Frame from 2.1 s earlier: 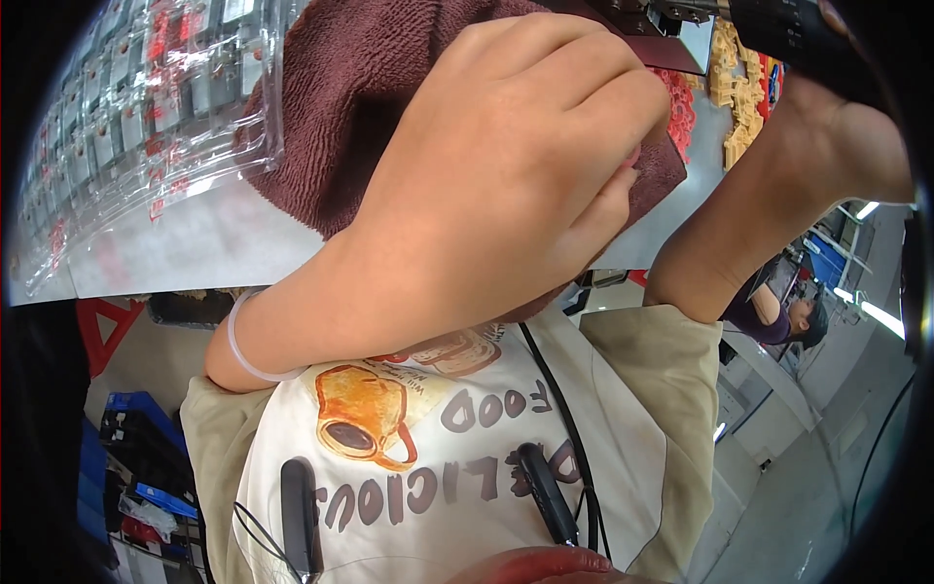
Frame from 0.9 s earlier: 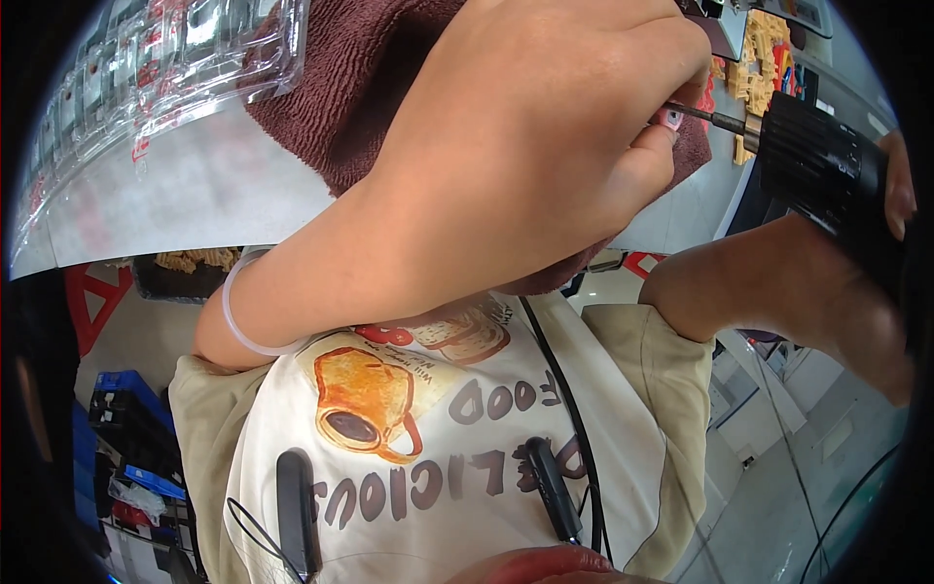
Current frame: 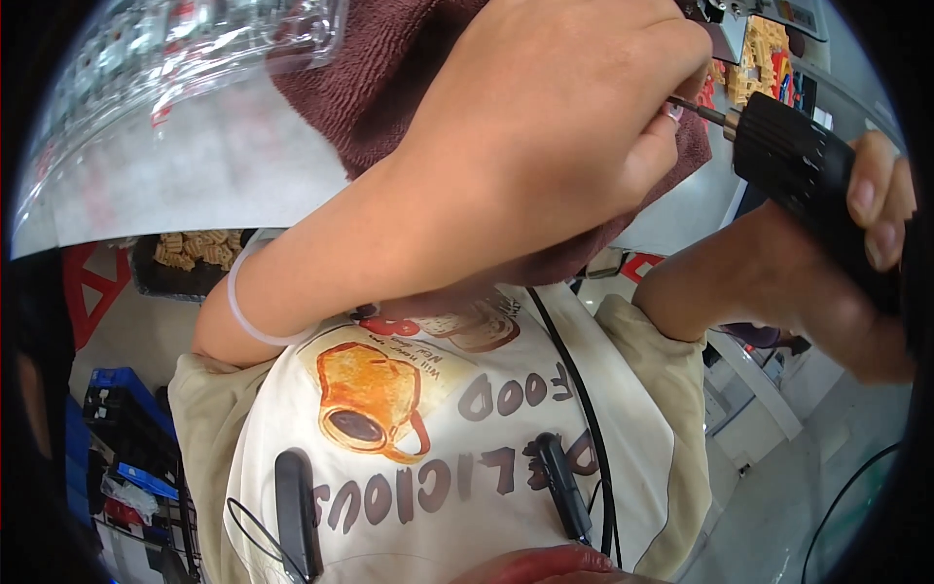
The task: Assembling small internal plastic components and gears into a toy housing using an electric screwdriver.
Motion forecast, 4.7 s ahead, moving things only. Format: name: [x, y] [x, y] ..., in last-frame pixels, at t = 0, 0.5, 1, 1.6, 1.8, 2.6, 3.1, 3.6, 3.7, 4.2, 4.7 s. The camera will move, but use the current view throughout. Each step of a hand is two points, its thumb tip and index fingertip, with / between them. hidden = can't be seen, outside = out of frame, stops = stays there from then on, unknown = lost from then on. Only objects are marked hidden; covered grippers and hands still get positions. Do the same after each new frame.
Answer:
black electric screwdriver: [810, 175] [856, 293] [811, 257] [723, 113] [730, 115] [753, 141] [777, 172] stops
tan plastic toy housing: hidden hidden hidden [676, 22] [676, 22] [737, 185] [607, 88] [616, 95] stops
clear plastic tray of motors: [175, 51] [175, 51] [175, 51] [175, 51] [175, 51] [175, 51] [175, 51] [175, 51] [175, 51] outside outside
left hand: [672, 162]/[700, 102] [616, 143]/[679, 83] unknown

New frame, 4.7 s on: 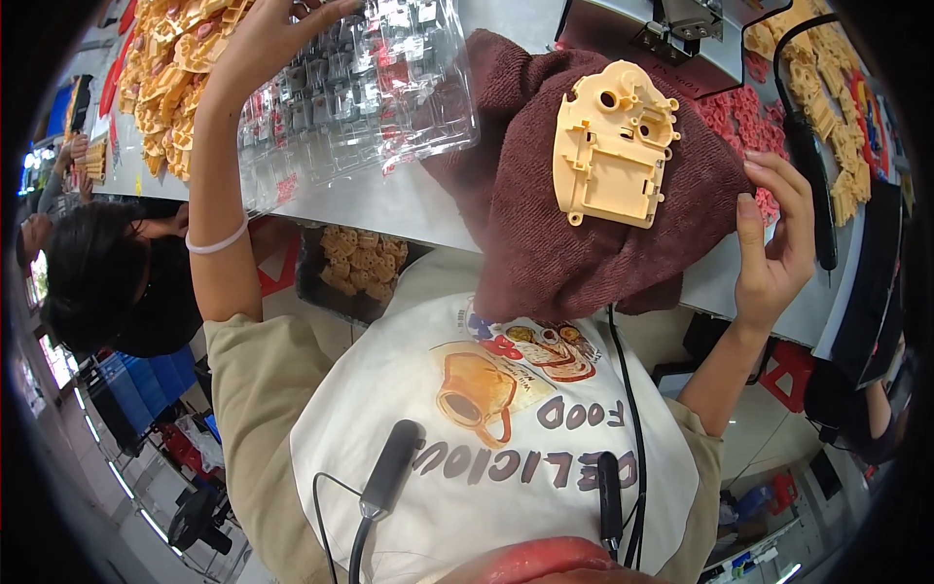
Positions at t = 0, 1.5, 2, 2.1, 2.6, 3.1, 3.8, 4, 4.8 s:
tan plastic toy housing: [614, 145] [614, 145] [614, 145] [614, 145] [626, 182] [613, 161] [634, 173] [635, 175] [637, 163]
small grey motor: hidden hidden [638, 120] [651, 118] [648, 126] [646, 132] [664, 148] stops
pink plastic lever: hidden hidden hidden hidden hidden hidden hidden [718, 126] [707, 165]
clear plastic tray of motors: [358, 95] [350, 61] stops
left hand: [323, 10]/outside outside [627, 141]/[648, 111] [685, 138]/[720, 121] [629, 157]/[669, 116] [620, 234]/[673, 115] [645, 254]/[716, 127] [645, 252]/[705, 117] [640, 252]/[678, 74]
right hand: [745, 196]/[750, 166] [755, 190]/[755, 170] [765, 210]/[766, 190] unknown

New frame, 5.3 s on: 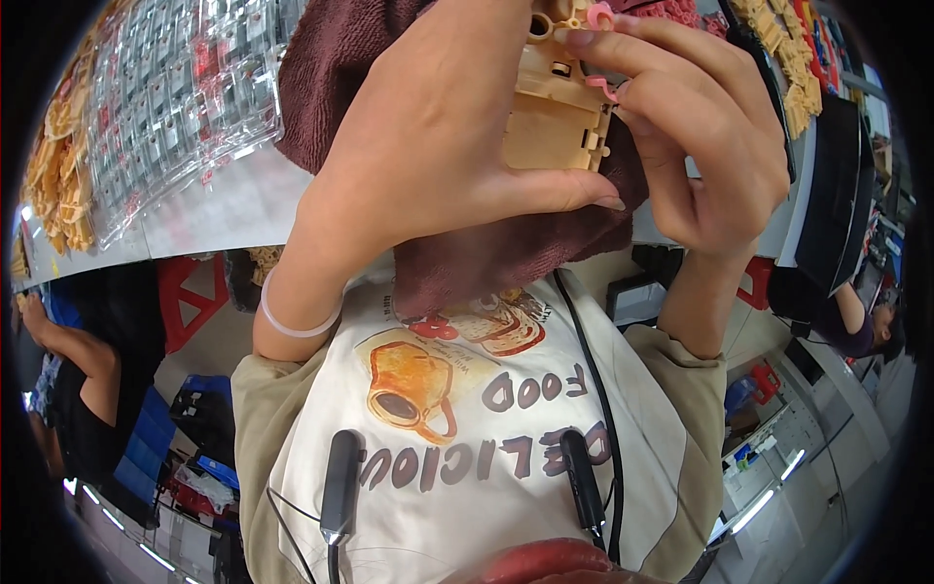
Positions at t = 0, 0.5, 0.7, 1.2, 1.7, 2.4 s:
pink plastic lever: [607, 89] [658, 24] [665, 39] [703, 27] [644, 61] [596, 59]
left hand: [595, 179]/outside [595, 179]/outside [593, 178]/outside [587, 173]/outside [632, 191]/outside [590, 162]/outside
right hand: [617, 97]/[624, 74] [683, 47]/[690, 22] [657, 19]/[659, 12] [724, 40]/[726, 23] [674, 74]/[664, 44] [598, 79]/[636, 58]

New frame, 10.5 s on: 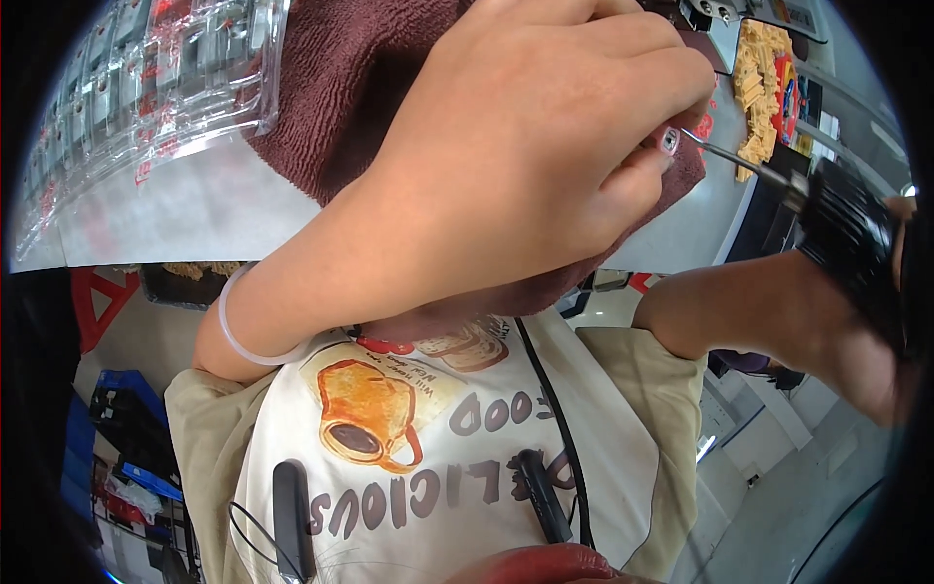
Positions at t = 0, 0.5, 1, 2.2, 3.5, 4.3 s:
black electric screwdriver: hidden hidden [817, 190] [820, 244] [804, 251] [775, 126]
left hand: [629, 159]/[670, 96] [632, 165]/[665, 93] [608, 157]/[634, 75] [627, 170]/[658, 69] unknown

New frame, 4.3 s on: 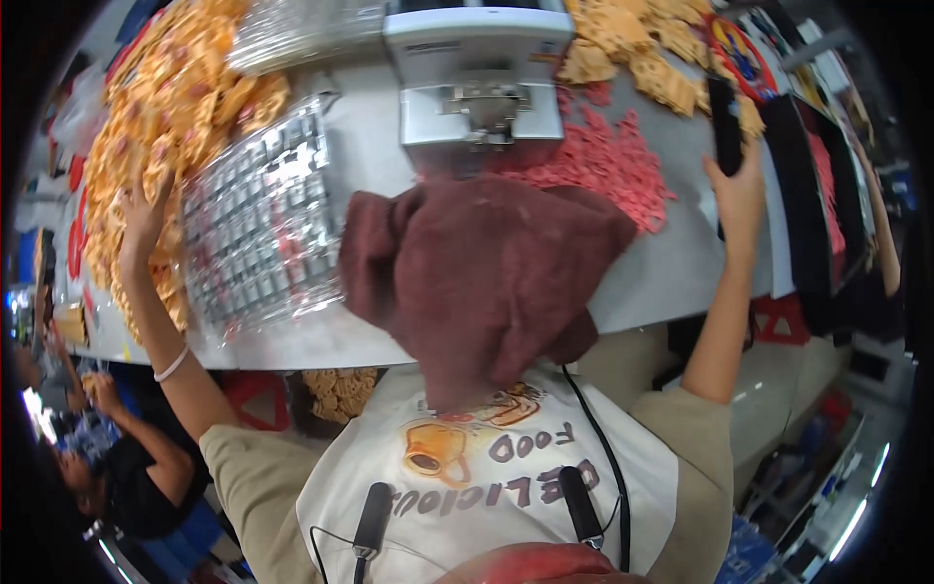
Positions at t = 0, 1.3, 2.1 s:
black electric screwdriver: [725, 124] [679, 162] [679, 162]
tan plastic toy housing: hidden [739, 87] [475, 264]
left hand: [165, 204]/[164, 173] [185, 164]/[146, 158] [261, 159]/[258, 136]
right hand: [709, 153]/[743, 131] [758, 94]/[735, 40] [487, 255]/[469, 211]

